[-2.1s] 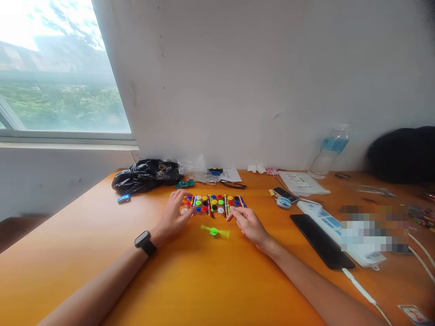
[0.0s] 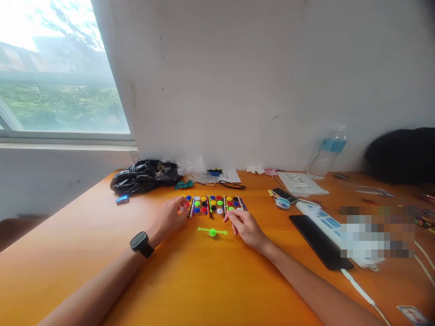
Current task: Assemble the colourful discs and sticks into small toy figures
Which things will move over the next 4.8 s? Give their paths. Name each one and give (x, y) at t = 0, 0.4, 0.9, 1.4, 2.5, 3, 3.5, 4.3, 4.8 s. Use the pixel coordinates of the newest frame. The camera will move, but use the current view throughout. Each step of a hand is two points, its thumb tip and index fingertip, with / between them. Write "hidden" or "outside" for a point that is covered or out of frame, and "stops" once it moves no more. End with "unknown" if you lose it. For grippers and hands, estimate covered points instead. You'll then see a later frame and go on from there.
green disc-and-stick spinner: (213, 233) (213, 233) (213, 233) (213, 233) (223, 236) (250, 229) (260, 229) stops
white stick: (192, 206) (192, 206) (192, 206) (192, 206) (198, 219) (214, 235) (215, 229) (214, 219) (213, 217)
left hand: (186, 208)/(188, 208) (193, 207)/(192, 206) (192, 206)/(191, 210) (192, 204)/(191, 208) (198, 211)/(191, 221) (215, 228)/(205, 237) (212, 226)/(217, 231) (216, 232)/(210, 235) (217, 233)/(219, 235)
right hand: (227, 211)/(225, 223) (226, 212)/(224, 225) (226, 212)/(224, 225) (226, 213)/(224, 226) (226, 239)/(224, 239) (243, 227)/(235, 220) (224, 225)/(221, 227) (222, 223)/(220, 226) (224, 220)/(222, 225)

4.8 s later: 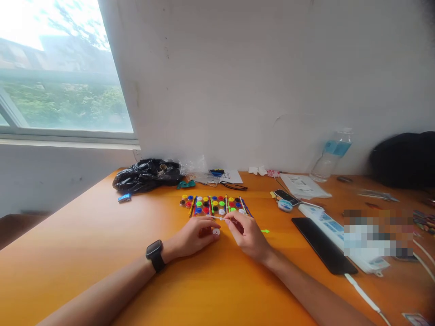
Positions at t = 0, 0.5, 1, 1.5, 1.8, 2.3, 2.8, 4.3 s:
white stick: (215, 217) (215, 220) (217, 225) (217, 227) (221, 229) (220, 228) (220, 230) (217, 231)
left hand: (219, 234)/(221, 236) (217, 232)/(218, 222) (217, 230)/(218, 229) (217, 229)/(218, 234) (218, 230)/(219, 233) (218, 230)/(219, 232) (217, 231)/(216, 236) (209, 217)/(213, 216)
right hand: (227, 221)/(224, 226) (226, 222)/(223, 226) (222, 226)/(219, 228) (246, 278)/(221, 225) (227, 230)/(220, 217) (225, 229)/(223, 233) (225, 230)/(225, 235) (233, 215)/(233, 223)

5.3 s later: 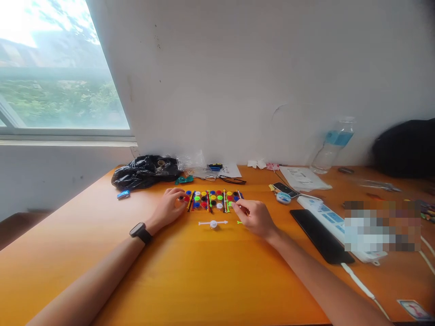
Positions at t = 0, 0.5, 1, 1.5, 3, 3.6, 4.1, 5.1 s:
yellow stick: (190, 201) (190, 201) (190, 201) (190, 201) (190, 201) (190, 201) (191, 196) (212, 224)
left hand: (187, 201)/(189, 199) (185, 199)/(187, 195) (184, 197)/(185, 191) (180, 194)/(174, 196) (187, 200)/(187, 201) (189, 200)/(192, 199) (189, 197)/(191, 198) (205, 227)/(207, 229)
right hand: (233, 205)/(239, 215) (233, 206)/(240, 217) (231, 208)/(239, 219) (224, 219)/(222, 218) (225, 226)/(239, 233) (225, 225)/(239, 233) (225, 225)/(235, 232) (220, 230)/(214, 224)

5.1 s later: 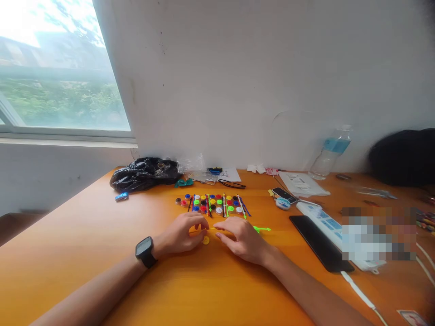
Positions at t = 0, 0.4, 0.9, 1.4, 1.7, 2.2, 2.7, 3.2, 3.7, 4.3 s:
yellow disc: (206, 239) (205, 239) (213, 236) (215, 235) (215, 236) (213, 236) (213, 235) (214, 239) stops
yellow stick: (211, 228) (212, 235) (215, 233) (218, 233) (218, 235) (215, 234) (215, 233) (214, 236) (213, 234) (217, 242)
left hand: (204, 231)/(206, 234) (204, 242)/(209, 240) (213, 240)/(214, 241) (214, 235)/(215, 238) (214, 235)/(214, 237) (215, 239)/(214, 243) (216, 248)/(213, 243) (216, 267)/(223, 218) (216, 257)/(222, 216) (216, 254)/(221, 216)
right hand: (219, 234)/(213, 229) (220, 236)/(218, 238) (224, 234)/(226, 237) (228, 234)/(233, 239) (226, 235)/(229, 239) (223, 234)/(222, 237) (222, 233)/(222, 237) (227, 211)/(222, 217) (221, 220)/(219, 220) (228, 211)/(227, 223)

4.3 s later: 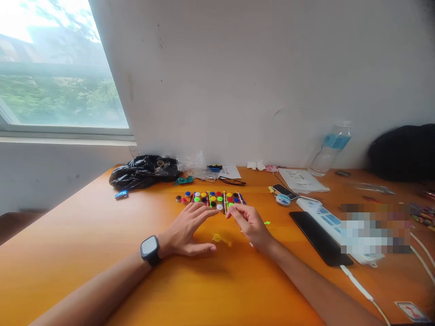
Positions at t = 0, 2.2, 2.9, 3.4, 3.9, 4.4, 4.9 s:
yellow disc: (217, 237) (217, 237) (217, 237) (216, 237) (240, 230) (257, 226) (270, 222)
yellow stick: (220, 239) (220, 239) (220, 239) (215, 243) (220, 245) (259, 208) (272, 222)
blue disc: (188, 194) hidden hidden hidden hidden (208, 214) (218, 234)
left hand: (217, 251)/(222, 213) (189, 202)/(195, 196) (189, 202)/(195, 196) (189, 202)/(192, 200) (189, 201)/(190, 200) (210, 217)/(215, 212) (220, 241)/(223, 236)
right hand: (229, 208)/(228, 220) (240, 238)/(215, 225) (224, 218)/(222, 217) (217, 239)/(211, 234) (219, 242)/(213, 245) (260, 214)/(265, 212) (253, 194)/(262, 202)

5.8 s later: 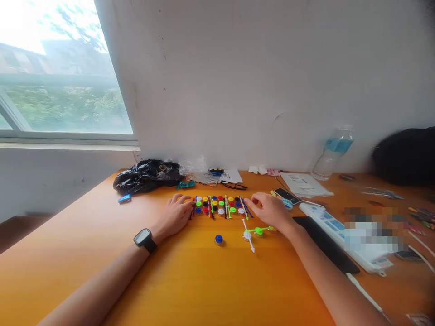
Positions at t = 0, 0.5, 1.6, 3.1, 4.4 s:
blue stick: (194, 206) (193, 210) (215, 228) (220, 236) (218, 239)
left hand: (191, 207)/(198, 205) (189, 207)/(191, 213) (215, 230)/(219, 229) (219, 246)/(219, 246) (186, 200)/(183, 198)
right hand: (246, 199)/(255, 208) (246, 200)/(255, 209) (221, 229)/(221, 232) (226, 236)/(228, 240) (231, 210)/(242, 224)

